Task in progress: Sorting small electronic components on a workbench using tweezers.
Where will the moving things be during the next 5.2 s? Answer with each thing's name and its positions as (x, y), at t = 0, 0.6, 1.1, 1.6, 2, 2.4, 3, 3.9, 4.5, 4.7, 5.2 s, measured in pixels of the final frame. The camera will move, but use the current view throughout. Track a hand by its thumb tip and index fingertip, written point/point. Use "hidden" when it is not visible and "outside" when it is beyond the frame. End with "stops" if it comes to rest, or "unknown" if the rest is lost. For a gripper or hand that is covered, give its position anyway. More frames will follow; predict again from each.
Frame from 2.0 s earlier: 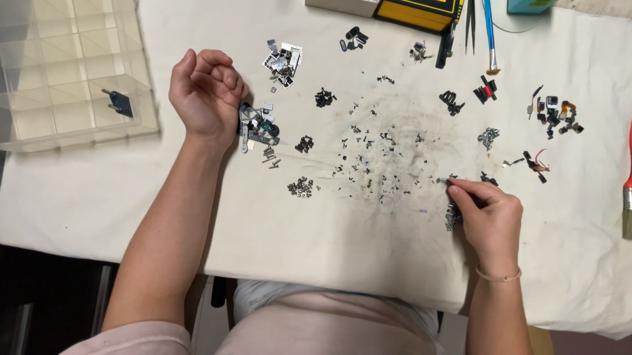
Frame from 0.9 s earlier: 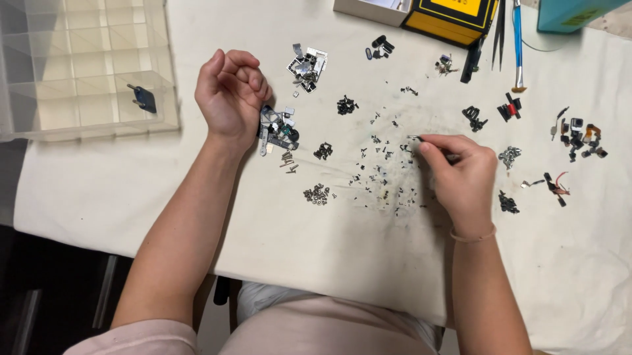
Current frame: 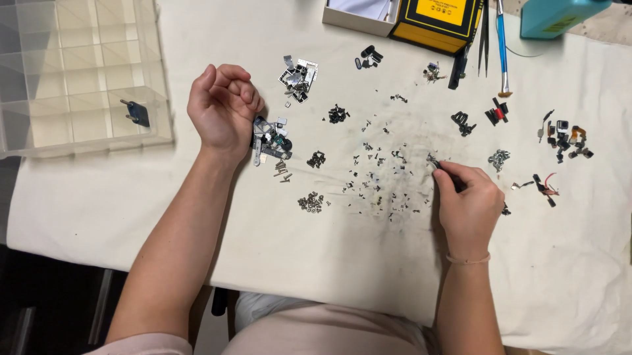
black curved-tip tweezers: (448, 174) (450, 177) (452, 176) (389, 144) (380, 135) (425, 173) (427, 172) (406, 146) (419, 170) (417, 170) (382, 145)
right hand: (442, 173)/(441, 167) (443, 173)/(443, 167) (446, 173)/(446, 169) (381, 144)/(378, 135) (369, 133)/(369, 120) (418, 171)/(415, 162) (418, 168)/(413, 163) (396, 143)/(397, 132) (412, 168)/(409, 161) (412, 169)/(410, 161) (375, 141)/(374, 136)

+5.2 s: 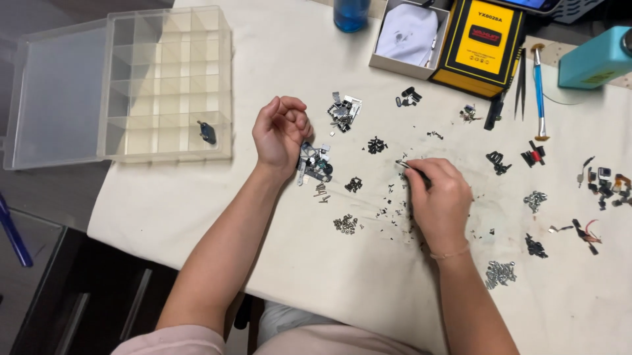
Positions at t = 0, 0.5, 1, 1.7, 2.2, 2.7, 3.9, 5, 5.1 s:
black curved-tip tweezers: (417, 173) (432, 169) (435, 199) (432, 201) (434, 201) (433, 201) (409, 168) (424, 199) (425, 199)
right hand: (409, 168)/(409, 164) (424, 166)/(424, 153) (424, 194)/(424, 184) (423, 194)/(421, 187) (426, 193)/(423, 188) (425, 195)/(424, 188) (406, 165)/(402, 151) (417, 198)/(421, 180) (417, 199)/(420, 182)

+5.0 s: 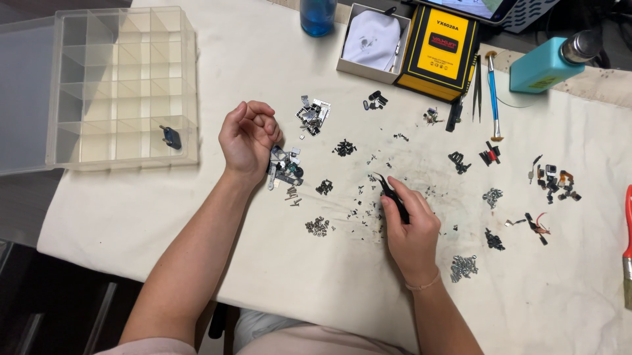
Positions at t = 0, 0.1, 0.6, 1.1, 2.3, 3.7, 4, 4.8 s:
black curved-tip tweezers: (394, 198) (395, 199) (390, 208) (389, 210) (398, 207) (437, 152) (428, 148) (379, 155)
right hand: (387, 197)/(390, 180) (388, 198)/(390, 182) (379, 201)/(383, 204) (377, 203)/(380, 206) (390, 204)/(405, 175) (432, 150)/(431, 137) (425, 153)/(424, 139) (375, 158)/(369, 147)

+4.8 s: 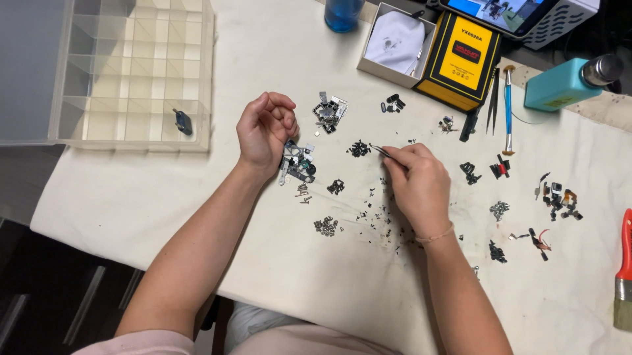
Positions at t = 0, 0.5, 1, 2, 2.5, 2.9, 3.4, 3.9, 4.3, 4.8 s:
black curved-tip tweezers: (393, 159) (442, 154) (433, 156) (497, 232) (440, 156) (442, 155) (387, 156) (433, 151) (433, 152) (439, 155)
right hand: (389, 161)/(384, 149) (437, 155)/(439, 142) (431, 157)/(428, 145) (485, 224)/(494, 212) (436, 158)/(436, 143) (437, 155)/(436, 143) (379, 158)/(376, 145) (430, 156)/(431, 139) (428, 154)/(428, 140) (436, 159)/(437, 145)

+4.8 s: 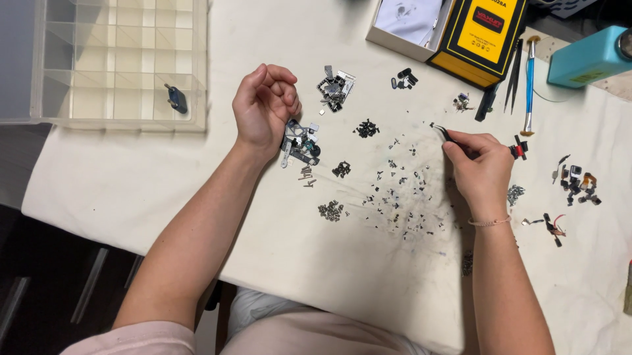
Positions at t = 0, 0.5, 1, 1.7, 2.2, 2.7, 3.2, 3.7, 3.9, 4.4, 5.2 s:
black curved-tip tweezers: (453, 142) (451, 142) (405, 143) (450, 144) (443, 154) (370, 232) (380, 234) (400, 244) (402, 246) (407, 247) (441, 238)
right hand: (450, 146)/(452, 131) (448, 146)/(448, 131) (396, 143)/(395, 127) (446, 149)/(449, 135) (436, 150)/(434, 142) (367, 232)/(360, 223) (376, 236)/(370, 221) (390, 242)/(391, 236) (391, 243)/(394, 240) (397, 244)/(397, 243) (430, 231)/(440, 224)

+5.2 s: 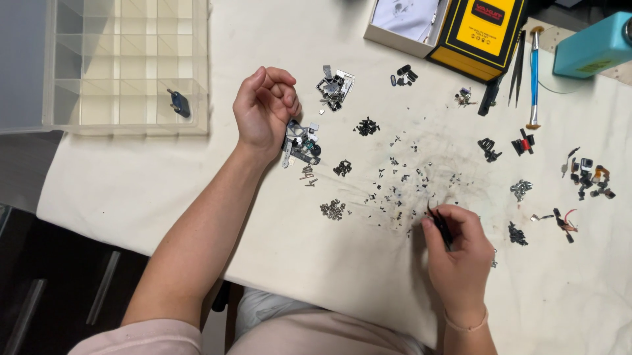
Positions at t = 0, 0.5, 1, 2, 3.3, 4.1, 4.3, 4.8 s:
black curved-tip tweezers: (440, 227) (421, 183) (421, 180) (364, 190) (431, 222) (420, 235) stops
right hand: (429, 221)/(439, 213) (417, 183)/(415, 173) (418, 179)/(415, 171) (360, 187)/(355, 183) (420, 218)/(423, 204) (417, 231)/(415, 223) stops

